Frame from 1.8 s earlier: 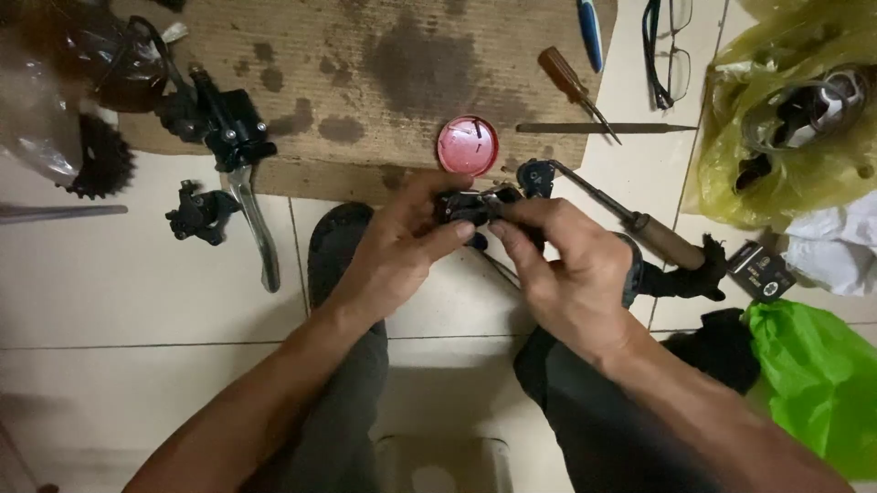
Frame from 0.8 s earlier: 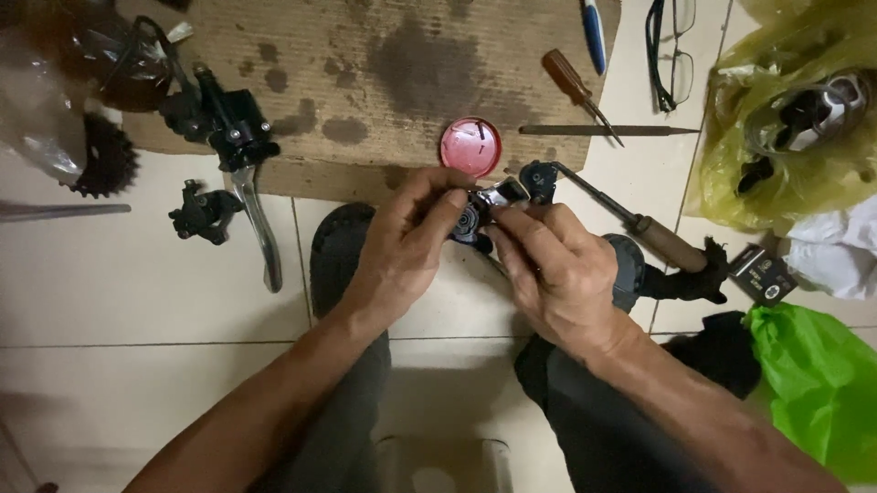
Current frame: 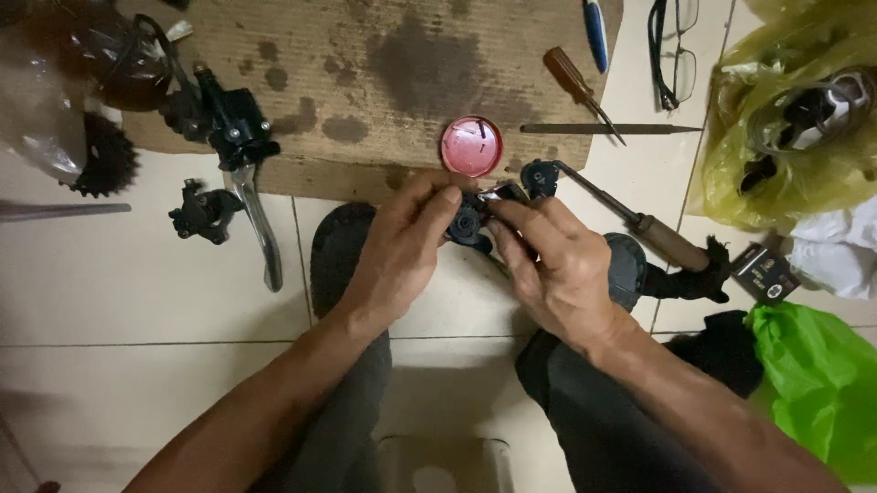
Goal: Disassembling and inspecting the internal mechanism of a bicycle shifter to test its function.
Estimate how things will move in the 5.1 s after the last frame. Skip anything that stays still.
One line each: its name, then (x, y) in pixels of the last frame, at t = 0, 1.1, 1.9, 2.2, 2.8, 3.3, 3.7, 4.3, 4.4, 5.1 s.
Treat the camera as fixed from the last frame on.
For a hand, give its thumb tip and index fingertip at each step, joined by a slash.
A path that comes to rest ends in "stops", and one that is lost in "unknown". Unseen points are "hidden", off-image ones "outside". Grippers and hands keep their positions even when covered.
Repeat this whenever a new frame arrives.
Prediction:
black bicycle shifter with silver indicator housing: (474, 218) (478, 219) (476, 218) (474, 216) (480, 217) (483, 217) (476, 207) (491, 205) (493, 204) (494, 221)
left hand: (448, 190)/(469, 180) (454, 202)/(480, 183) (459, 196)/(482, 180) (451, 196)/(476, 183) (462, 190)/(492, 179) (481, 207)/(494, 180) (456, 194)/(470, 175) (473, 202)/(479, 172) (475, 204)/(483, 173) (480, 215)/(502, 184)
right hand: (495, 220)/(490, 206) (498, 218)/(498, 210) (492, 217)/(494, 208) (495, 218)/(496, 204) (501, 216)/(492, 204) (500, 210)/(492, 195) (475, 262)/(529, 158) (486, 254)/(514, 199) (488, 246)/(520, 203) (513, 247)/(540, 161)

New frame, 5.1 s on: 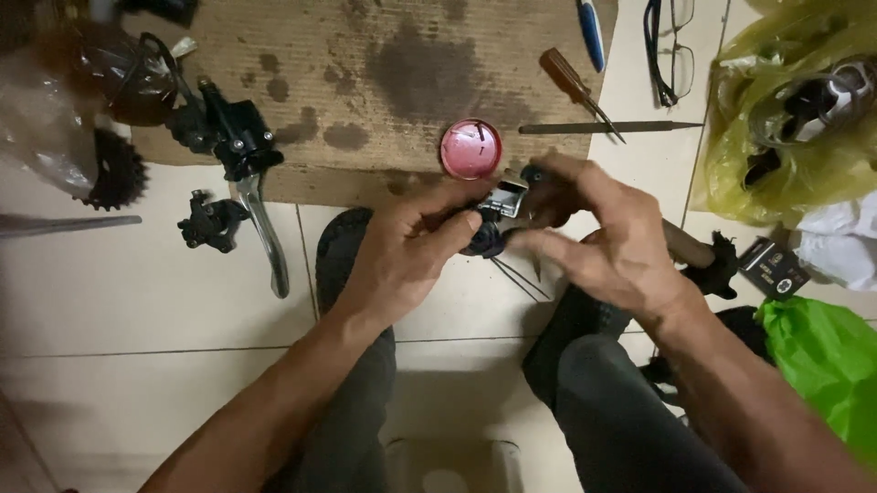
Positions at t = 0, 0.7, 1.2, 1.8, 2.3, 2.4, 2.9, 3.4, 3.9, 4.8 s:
black bicycle shifter with silver indicator housing: (491, 223) (490, 219) (486, 225) (491, 222) (504, 218) (507, 224) (513, 210) (514, 205) (518, 208) (417, 181)
left hand: (476, 218)/(497, 186) (473, 207)/(484, 180) (471, 217)/(492, 191) (477, 209)/(494, 181) (485, 222)/(501, 179) (488, 227)/(507, 189) (495, 220)/(494, 192) (484, 216)/(479, 198) (483, 214)/(493, 198) (395, 161)/(405, 146)
right hand: (511, 248)/(534, 163) (498, 253)/(514, 219) (508, 258)/(502, 168) (524, 239)/(512, 157) (491, 245)/(494, 167) (495, 252)/(499, 174) (503, 237)/(504, 184) (522, 209)/(521, 205) (521, 205)/(513, 189) (526, 199)/(532, 188)

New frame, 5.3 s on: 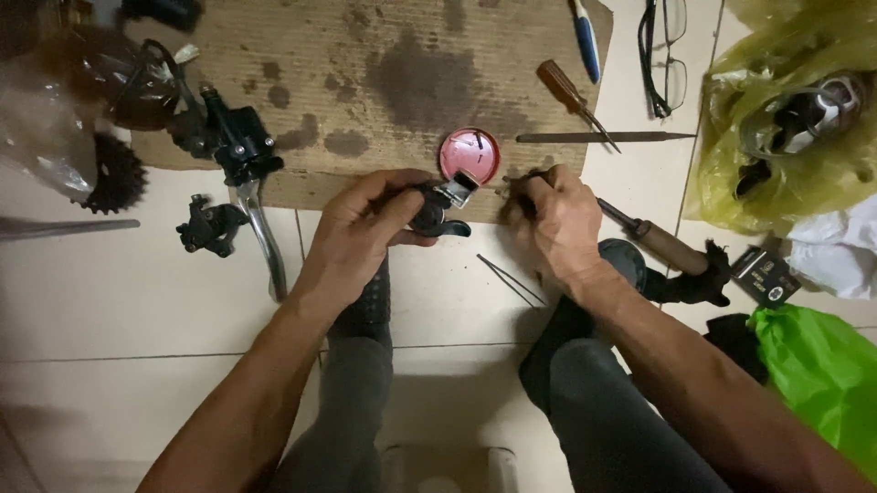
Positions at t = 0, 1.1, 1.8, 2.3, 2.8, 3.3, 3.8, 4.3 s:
black bicycle shifter with silver indicator housing: (436, 207) (450, 214) (467, 215) (467, 216) (468, 216) (463, 219) (461, 227) (461, 235)
small white indicator piece: hidden (521, 183) (520, 199) (503, 211) (500, 213) hidden hidden hidden
left hand: (414, 193)/(426, 175) (443, 211)/(447, 178) (453, 211)/(461, 180) (452, 209)/(466, 186) (456, 209)/(466, 193) (468, 222)/(470, 196) stops
right hand: (515, 205)/(525, 198) (526, 197)/(525, 194) (529, 211)/(531, 206) (512, 230)/(514, 221) (507, 224)/(509, 221) (484, 219)/(490, 224) (478, 221)/(476, 225) (478, 227)/(470, 226)

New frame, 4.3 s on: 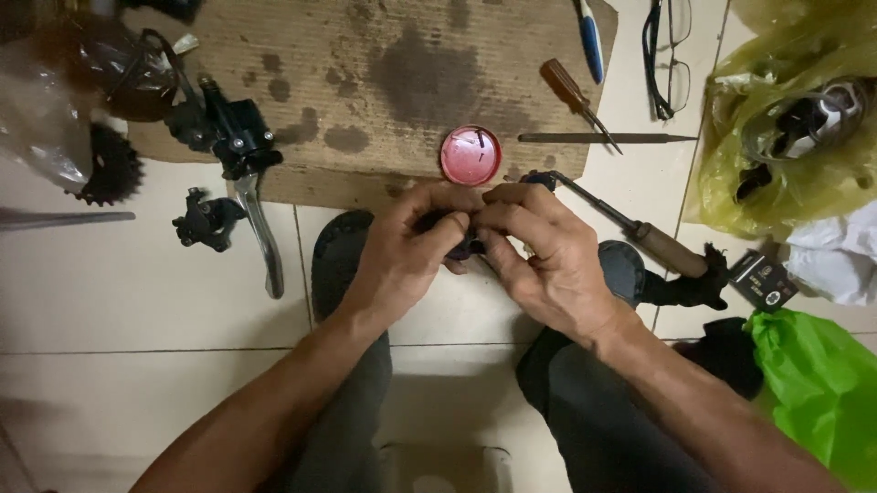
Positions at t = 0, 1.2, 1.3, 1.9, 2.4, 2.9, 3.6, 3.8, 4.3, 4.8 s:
black bicycle shifter with silver indicator housing: (463, 233) (466, 232) (466, 228) (458, 223) (414, 200) (400, 199) (405, 194) (422, 191) (444, 185) (445, 187)
small clear plastic indicator window: (467, 151) (467, 151) (467, 151) (467, 151) (467, 151) (473, 153) (482, 156) (503, 168) (528, 165) (539, 174)
left hand: (467, 216)/(475, 199) (470, 230)/(475, 192) (472, 235)/(474, 195) (452, 214)/(458, 191) (413, 194)/(421, 167) (399, 190)/(398, 168) (403, 185)/(404, 164) (420, 179)/(420, 152) (440, 175)/(442, 147) (441, 176)/(441, 149)
right hand: (481, 225)/(473, 224) (476, 225)/(486, 188) (480, 221)/(489, 186) (478, 226)/(481, 187) (501, 174)/(501, 156) (465, 144)/(466, 141) (488, 169)/(483, 140) (508, 171)/(503, 150) (543, 167)/(536, 149) (556, 166)/(549, 162)

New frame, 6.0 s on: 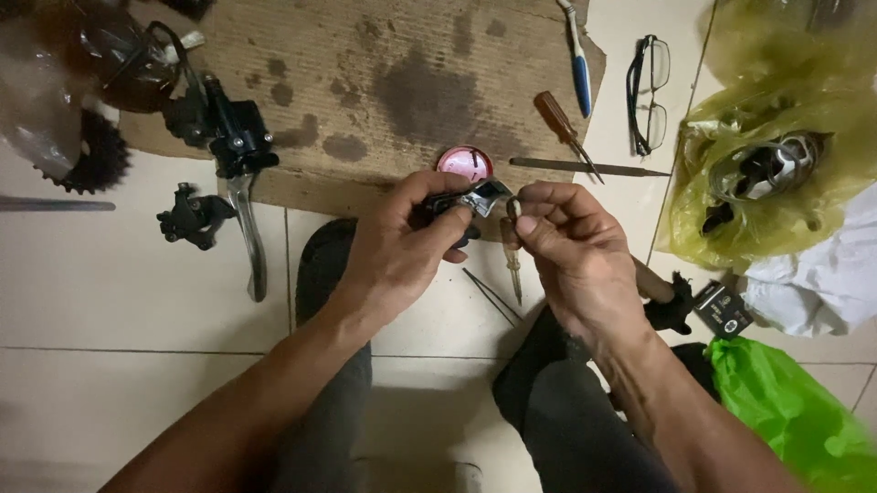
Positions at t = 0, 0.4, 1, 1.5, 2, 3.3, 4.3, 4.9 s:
black bicycle shifter with silver indicator housing: (462, 210) (463, 212) (476, 237) (476, 243) (473, 255) (472, 259) (457, 252) (457, 257)
small clear plastic indicator window: (517, 208) (522, 208) (504, 217) (500, 215) hidden (488, 231) (464, 231) (466, 235)
left hand: (468, 213)/(468, 185) (475, 216)/(470, 185) (483, 232)/(481, 201) (493, 234)/(495, 213) (489, 217)/(483, 210) (468, 234)/(478, 216) (462, 227)/(463, 232) (469, 229)/(472, 234)
right hand: (516, 222)/(523, 191) (523, 218)/(529, 184) (503, 229)/(516, 203) (504, 232)/(525, 201) (496, 233)/(505, 201) (470, 247)/(481, 209) (474, 243)/(470, 210) (466, 257)/(471, 219)

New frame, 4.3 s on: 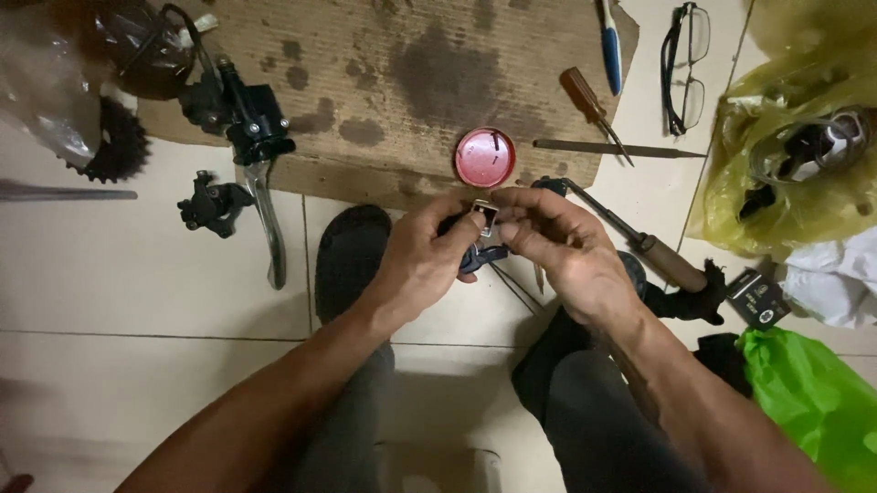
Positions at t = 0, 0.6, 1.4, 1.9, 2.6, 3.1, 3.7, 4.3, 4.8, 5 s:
black bicycle shifter with silver indicator housing: (478, 240) (479, 245) (481, 242) (479, 240) (477, 251) (483, 235) (481, 235) (440, 220) (424, 204) (426, 205)
small clear plastic indicator window: (486, 218) (489, 222) (491, 215) (488, 213) (491, 225) (486, 209) (480, 214) (438, 195) (416, 176) (419, 177)
left hand: (484, 214)/(484, 218) (492, 216)/(494, 221) (497, 208)/(501, 217) (491, 209)/(500, 216) (489, 222)/(495, 225) (484, 206)/(488, 217) (478, 211)/(480, 224) (436, 197)/(436, 204) (414, 179)/(417, 163) (418, 179)/(424, 167)
right hand: (496, 231)/(492, 196) (488, 245)/(494, 205) (492, 240)/(493, 198) (497, 243)/(501, 188) (509, 264)/(488, 200) (487, 274)/(498, 181) (472, 264)/(485, 211) (511, 206)/(520, 188) (524, 170)/(525, 159) (508, 168)/(507, 159)

